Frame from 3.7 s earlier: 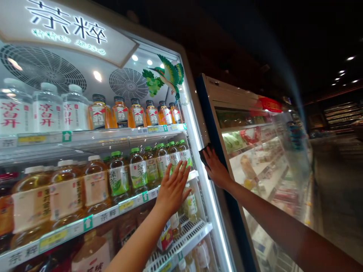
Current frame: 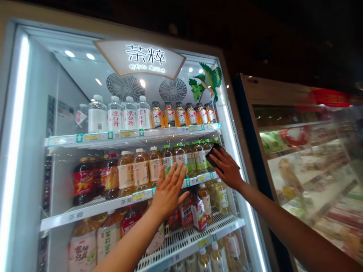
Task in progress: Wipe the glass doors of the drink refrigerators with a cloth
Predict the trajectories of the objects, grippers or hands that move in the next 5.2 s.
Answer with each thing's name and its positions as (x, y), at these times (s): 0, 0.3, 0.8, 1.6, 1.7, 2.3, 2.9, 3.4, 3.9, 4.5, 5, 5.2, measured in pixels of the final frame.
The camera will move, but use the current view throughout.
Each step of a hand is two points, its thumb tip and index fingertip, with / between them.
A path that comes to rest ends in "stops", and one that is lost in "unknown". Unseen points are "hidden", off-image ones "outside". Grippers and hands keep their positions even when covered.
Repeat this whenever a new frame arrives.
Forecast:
dark grey cleaning cloth: (214, 155) (216, 143) (198, 147) (188, 154) (182, 147) (138, 165) (116, 177) (104, 167) (61, 192) (5, 208) outside outside
right hand: (216, 163)/(211, 151) (212, 153)/(212, 140) (197, 158)/(194, 145) (185, 166)/(179, 152) (178, 159)/(175, 143) (142, 178)/(129, 164) (113, 175)/(120, 155) (137, 168)/(139, 162) (106, 183)/(101, 176) (113, 188)/(92, 176) (112, 190)/(86, 181) (112, 190)/(87, 181)

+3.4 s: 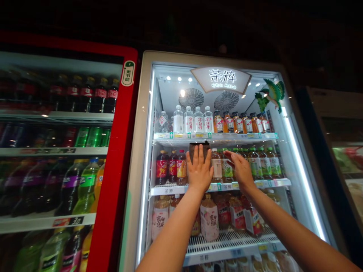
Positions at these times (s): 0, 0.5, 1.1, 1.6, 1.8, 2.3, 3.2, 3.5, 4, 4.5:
dark grey cleaning cloth: (199, 151) (180, 163) (155, 166) (144, 155) (152, 169) (159, 166) (162, 144) (161, 144) (184, 143) (195, 154)
left hand: (215, 169)/(212, 151) (197, 176)/(195, 159) (168, 183)/(167, 165) (158, 170)/(155, 154) (158, 183)/(161, 166) (161, 184)/(166, 167) (171, 158)/(173, 143) (170, 158)/(173, 143) (192, 157)/(196, 142) (199, 168)/(206, 153)
right hand: (232, 154)/(225, 151) (213, 161)/(206, 156) (204, 168)/(198, 155) (204, 169)/(198, 157) (204, 169)/(199, 157) (204, 169)/(199, 157) (204, 168)/(198, 155) (209, 168)/(201, 159) (232, 165)/(223, 158) (245, 170)/(235, 163)

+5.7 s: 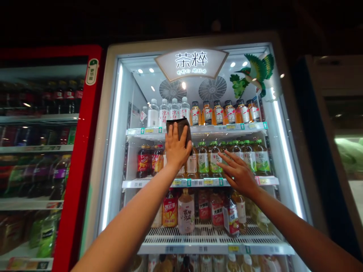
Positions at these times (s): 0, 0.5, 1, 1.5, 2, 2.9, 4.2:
dark grey cleaning cloth: (179, 129) (186, 126) (190, 124) (203, 119) (219, 122) (274, 142) (294, 117)
left hand: (188, 144)/(186, 128) (198, 142)/(197, 126) (201, 141)/(202, 124) (214, 134)/(213, 120) (228, 135)/(231, 119) (275, 157)/(285, 144) (298, 133)/(301, 119)
right hand: (226, 172)/(216, 164) (233, 177)/(219, 168) (236, 174)/(222, 163) (259, 166)/(246, 154) (273, 166)/(264, 150) (301, 161)/(302, 143) (330, 144)/(317, 129)

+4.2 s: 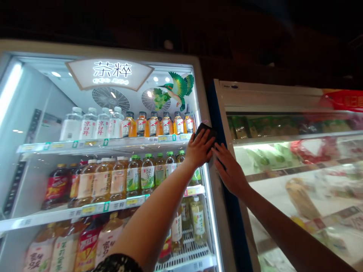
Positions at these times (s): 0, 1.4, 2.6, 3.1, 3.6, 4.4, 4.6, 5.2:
dark grey cleaning cloth: (206, 135) (130, 149) (41, 166) (18, 169) outside outside outside outside
left hand: (209, 150)/(211, 137) (137, 166)/(137, 148) (66, 178)/(61, 158) (45, 180)/(39, 161) (15, 189)/(9, 169) outside outside outside
right hand: (216, 162)/(210, 148) (146, 175)/(139, 158) (114, 193)/(101, 181) (116, 195)/(100, 184) (116, 197)/(103, 185) (61, 214)/(28, 208) (61, 215)/(29, 209) (62, 217)/(44, 207)

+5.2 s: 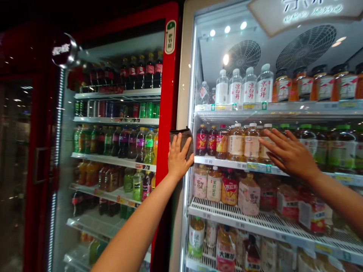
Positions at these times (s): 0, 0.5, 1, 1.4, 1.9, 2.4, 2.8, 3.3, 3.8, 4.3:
dark grey cleaning cloth: (181, 142) (180, 172) (181, 199) (175, 198) (180, 155) (183, 192) (184, 220) (200, 233) outside hidden
silver-framed glass refrigerator door with bird sticker: (275, 181) (275, 181) (275, 181) (275, 181) (275, 181) (275, 181) (275, 181) (276, 189) (278, 194) (305, 250)
left hand: (191, 154)/(190, 139) (189, 184)/(189, 169) (183, 218)/(189, 200) (166, 205)/(177, 193) (162, 182)/(167, 168) (162, 199)/(164, 185) (172, 214)/(174, 192) (183, 195)/(179, 185) (173, 206)/(170, 199) unknown
right hand: (268, 152)/(257, 140) (242, 209)/(224, 197) outside/(205, 251) (172, 219)/(169, 199) (174, 166)/(171, 150) (175, 205)/(173, 189) (180, 243)/(171, 226) (204, 264)/(196, 227) outside unknown

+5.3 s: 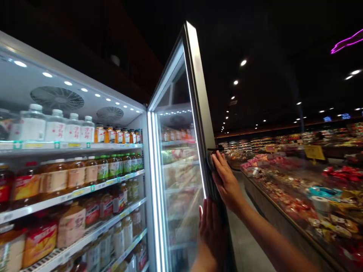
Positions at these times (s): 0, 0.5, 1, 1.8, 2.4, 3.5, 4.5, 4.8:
dark grey cleaning cloth: (214, 159) (219, 115) (223, 103) (236, 141) (223, 144) (214, 128) (215, 132) (204, 134)
silver-framed glass refrigerator door with bird sticker: (180, 185) (187, 169) (190, 168) (195, 167) (187, 159) (187, 149) (188, 152) (188, 153)
left hand: (219, 224)/(216, 206) (245, 204)/(243, 195) unknown
right hand: (214, 173)/(212, 155) (215, 124)/(217, 107) (220, 112)/(223, 97) (234, 145)/(237, 135) (226, 149)/(220, 145) (216, 130)/(213, 125) (214, 136)/(213, 131) (206, 138)/(204, 132)

